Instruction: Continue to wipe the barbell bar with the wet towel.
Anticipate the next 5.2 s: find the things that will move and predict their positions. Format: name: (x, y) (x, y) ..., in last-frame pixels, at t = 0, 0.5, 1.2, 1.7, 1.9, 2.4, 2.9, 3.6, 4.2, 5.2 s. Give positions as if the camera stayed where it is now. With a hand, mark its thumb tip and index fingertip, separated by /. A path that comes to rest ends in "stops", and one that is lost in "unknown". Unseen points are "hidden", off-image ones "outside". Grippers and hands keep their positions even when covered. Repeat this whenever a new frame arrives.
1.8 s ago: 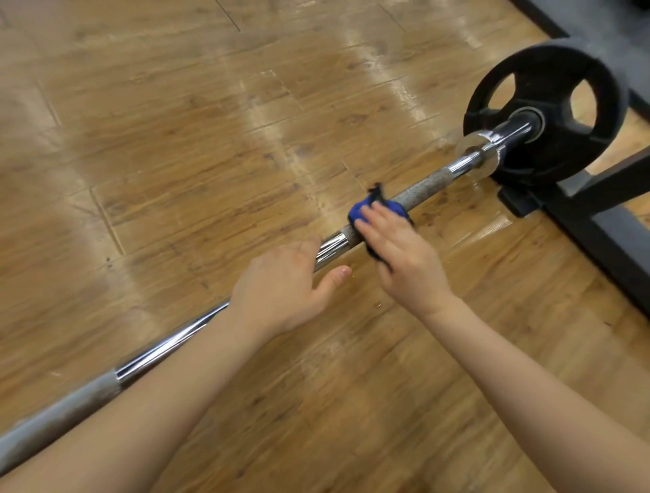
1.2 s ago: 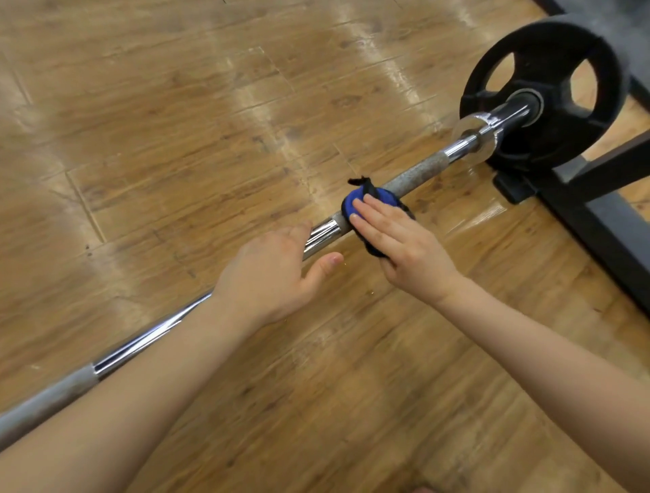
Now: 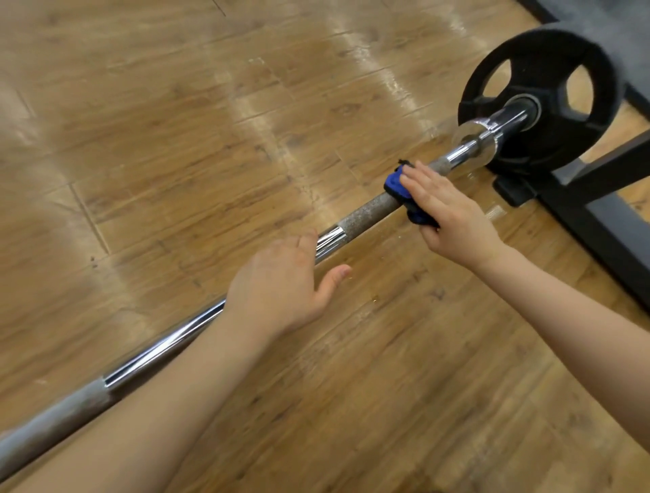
blue and black towel: (408, 188) (426, 189) (420, 191) (408, 198) (427, 173) (418, 178) (387, 205) (444, 171) (433, 179) (363, 220)
left hand: (351, 266)/(312, 224) (350, 267)/(315, 225) (353, 267)/(312, 226) (354, 267)/(311, 226) (355, 267)/(309, 230) (353, 267)/(308, 233) (353, 267)/(308, 232) (352, 267)/(306, 243) (356, 271)/(312, 225) (352, 264)/(319, 229)
right hand: (427, 208)/(403, 174) (440, 209)/(424, 174) (426, 217)/(410, 188) (423, 221)/(401, 194) (438, 193)/(426, 157) (436, 198)/(419, 163) (398, 234)/(379, 206) (456, 203)/(448, 163) (428, 207)/(420, 168) (374, 246)/(347, 222)

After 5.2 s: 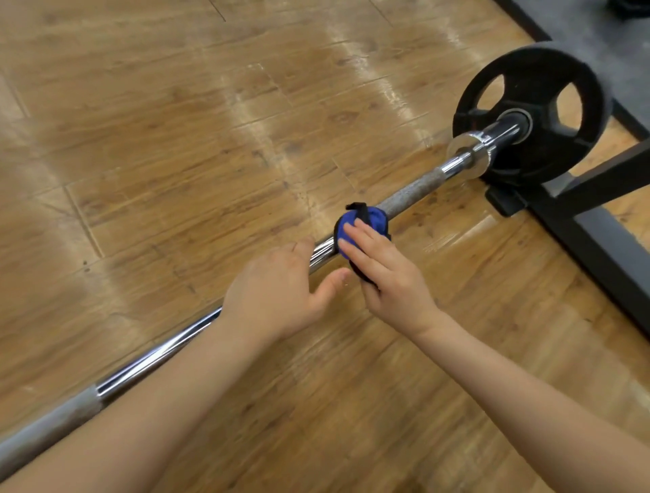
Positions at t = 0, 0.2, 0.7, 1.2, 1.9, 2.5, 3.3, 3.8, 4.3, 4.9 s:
blue and black towel: (361, 229) (411, 216) (377, 212) (370, 213) (386, 204) (382, 212) (387, 208) (322, 249) (47, 426) outside
left hand: (350, 274)/(316, 236) (352, 257)/(323, 249) (328, 258)/(321, 258) (338, 259)/(320, 260) (336, 243)/(318, 266) (340, 248)/(312, 270) (340, 249)/(315, 261) (230, 362)/(205, 316) outside outside
right hand: (370, 255)/(344, 231) (415, 241)/(398, 216) (395, 226)/(371, 206) (394, 231)/(365, 212) (399, 228)/(376, 201) (393, 246)/(373, 208) (397, 236)/(376, 215) (352, 269)/(319, 234) (83, 418)/(40, 386) outside

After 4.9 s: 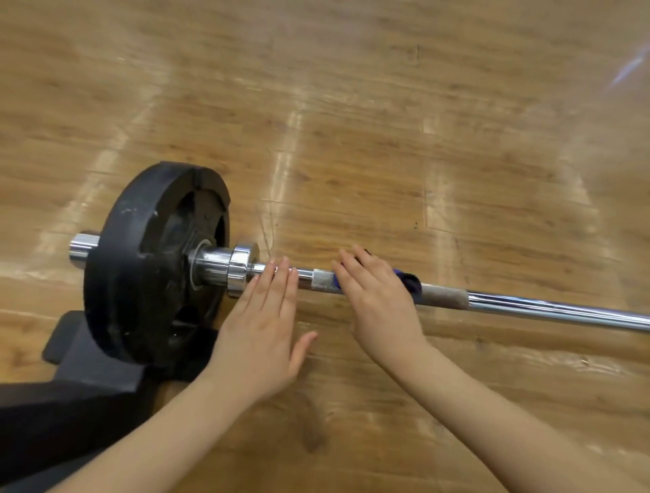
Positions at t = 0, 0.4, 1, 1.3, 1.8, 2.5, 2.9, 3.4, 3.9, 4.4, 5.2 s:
blue and black towel: (391, 282) (348, 278) (352, 284) (403, 287) (388, 291) (354, 289) (372, 290) (403, 295) (440, 286) (369, 288) (363, 287)
left hand: (310, 325)/(281, 274) (311, 325)/(283, 271) (316, 322)/(283, 270) (321, 318)/(285, 267) (316, 319)/(284, 266) (319, 321)/(285, 267) (316, 322)/(286, 267) (334, 304)/(320, 267) (342, 269)/(329, 288) (316, 307)/(292, 267) (308, 299)/(290, 265)
right hand: (365, 289)/(348, 260) (356, 296)/(335, 267) (346, 295)/(329, 272) (416, 305)/(392, 272) (395, 297)/(375, 277) (355, 296)/(338, 281) (376, 296)/(355, 279) (409, 299)/(390, 280) (463, 304)/(439, 264) (378, 291)/(352, 279) (371, 291)/(349, 278)

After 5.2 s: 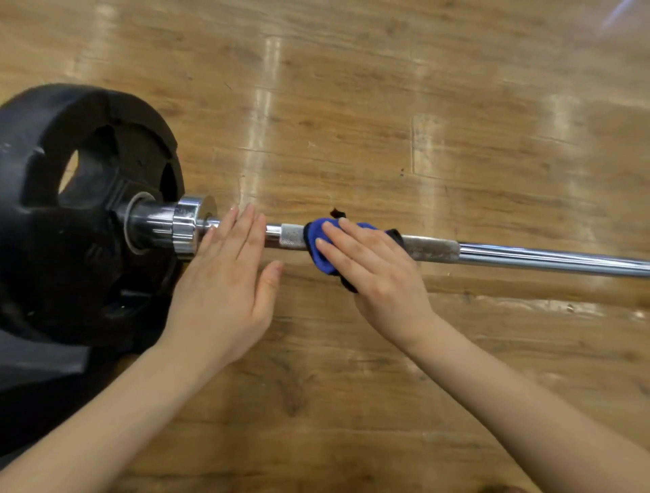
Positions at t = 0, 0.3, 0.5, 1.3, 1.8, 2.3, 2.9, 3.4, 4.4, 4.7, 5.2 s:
blue and black towel: (339, 242) (393, 246) (347, 244) (362, 243) (333, 244) (356, 245) (428, 251) (308, 242) (332, 240) (421, 251) (420, 253)
left hand: (273, 258)/(252, 219) (281, 264)/(251, 219) (281, 265)/(253, 218) (281, 267)/(252, 216) (282, 269)/(254, 217) (282, 269)/(252, 219) (310, 234)/(299, 224) (277, 260)/(267, 226) (290, 266)/(257, 216) (287, 262)/(256, 213) (282, 266)/(258, 218)
right hand: (347, 246)/(323, 233) (405, 250)/(380, 223) (349, 250)/(326, 232) (376, 243)/(345, 222) (343, 246)/(321, 229) (384, 251)/(354, 227) (452, 269)/(426, 233) (323, 248)/(295, 225) (347, 245)/(321, 219) (431, 264)/(404, 232) (428, 263)/(400, 236)

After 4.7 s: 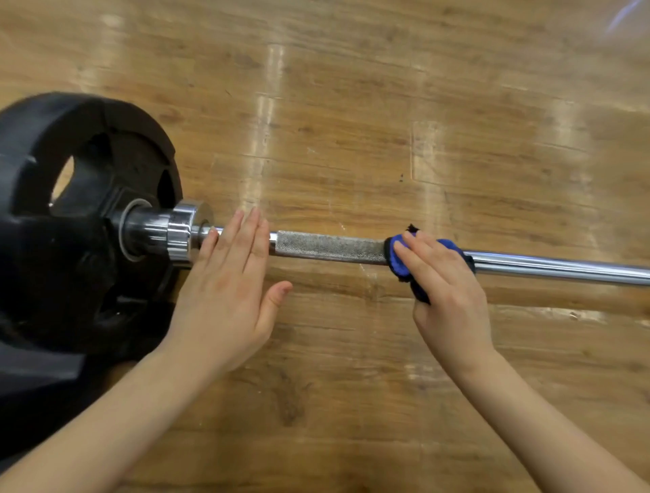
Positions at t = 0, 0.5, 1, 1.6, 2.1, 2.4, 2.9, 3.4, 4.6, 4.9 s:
blue and black towel: (418, 258) (418, 260) (430, 251) (364, 252) (386, 255) (335, 242) (389, 256) (539, 175) hidden hidden
left hand: (282, 269)/(252, 220) (278, 273)/(254, 225) (299, 242)/(285, 239) (278, 270)/(247, 225) (269, 268)/(245, 223) (276, 268)/(248, 222) (301, 256)/(250, 236) (494, 161)/(465, 111) unknown
right hand: (429, 271)/(401, 239) (426, 271)/(397, 243) (454, 278)/(426, 229) (376, 254)/(345, 237) (390, 253)/(361, 242) (360, 252)/(335, 221) (404, 255)/(373, 241) (578, 183)/(524, 170) unknown

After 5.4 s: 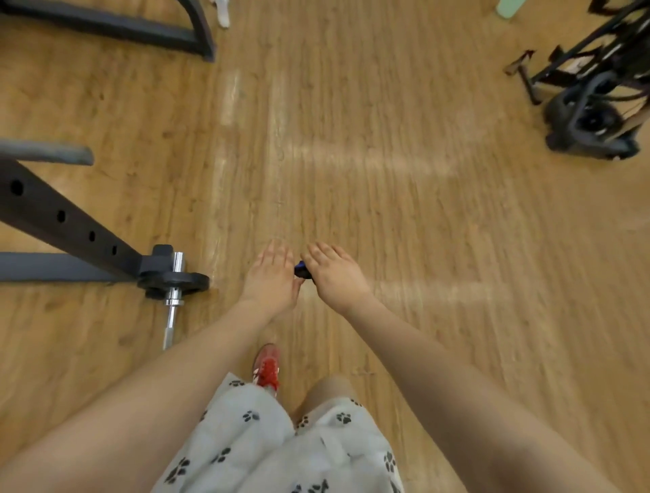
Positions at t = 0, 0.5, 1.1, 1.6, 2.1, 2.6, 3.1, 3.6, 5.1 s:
blue and black towel: (303, 270) (271, 158) (162, 45) outside outside outside outside outside hidden
left hand: (302, 274)/(290, 241) (267, 159)/(245, 138) (165, 44)/(134, 36) outside outside outside outside outside unknown
right hand: (312, 267)/(303, 244) (280, 150)/(264, 135) (166, 34)/(147, 31) outside outside outside outside outside unknown

